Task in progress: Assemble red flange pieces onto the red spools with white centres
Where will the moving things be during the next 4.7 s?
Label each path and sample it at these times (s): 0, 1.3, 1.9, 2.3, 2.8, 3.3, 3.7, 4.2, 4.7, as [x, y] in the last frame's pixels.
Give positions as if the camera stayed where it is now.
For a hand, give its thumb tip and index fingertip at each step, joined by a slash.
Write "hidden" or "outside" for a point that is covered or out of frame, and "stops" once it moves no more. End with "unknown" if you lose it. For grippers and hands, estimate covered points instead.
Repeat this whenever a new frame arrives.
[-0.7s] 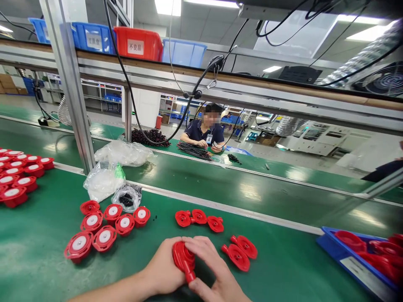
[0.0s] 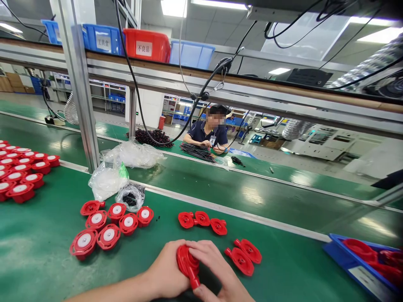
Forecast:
red spool with fitted flange: [188, 264] [195, 246] [213, 280] [220, 295] stops
red flange piece: [219, 226] [219, 226] [216, 227] [213, 232] [213, 231] [216, 229] [212, 233] [205, 229] [193, 253]
red spool with white centre: [145, 216] [145, 216] [145, 216] [148, 213] [188, 256] [185, 243] [179, 241] [180, 246] [183, 255]
left hand: [194, 280]/[200, 265] [189, 248]/[186, 230] [198, 274]/[206, 267] [143, 225]/[146, 204] [173, 270]/[192, 243] [188, 254]/[186, 228] [188, 258]/[186, 235] [190, 265]/[184, 253] [198, 276]/[200, 260]
right hand: [196, 286]/[190, 251] [202, 257]/[197, 237] [213, 229]/[212, 219] [209, 238]/[206, 225] [212, 231]/[206, 223] [213, 228]/[210, 230] [213, 228]/[206, 231] [212, 242]/[204, 223] [199, 272]/[195, 240]

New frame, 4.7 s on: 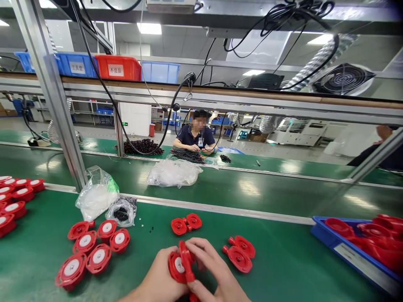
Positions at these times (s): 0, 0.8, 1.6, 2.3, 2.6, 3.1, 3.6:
red flange piece: [186, 262] [180, 272] [185, 247] [203, 275] stops
red spool with white centre: [178, 266] [172, 272] [175, 248] [194, 277] stops
red flange piece: [194, 221] [194, 221] [194, 221] [201, 234] [201, 235] [207, 236] [199, 236]
red spool with white centre: [120, 240] [120, 240] [120, 240] [120, 240] [132, 241] [176, 264] [173, 261]
left hand: [193, 286]/[194, 268] [191, 287]/[190, 277] [178, 258]/[179, 236] [163, 260]/[170, 241] [133, 257]/[144, 240] [175, 281]/[179, 251] [186, 275]/[179, 256]
right hand: [194, 281]/[186, 248] [191, 297]/[178, 258] [199, 244]/[189, 233] [195, 238]/[205, 240] [197, 238]/[200, 221] [206, 232]/[203, 232] [205, 254]/[199, 226]

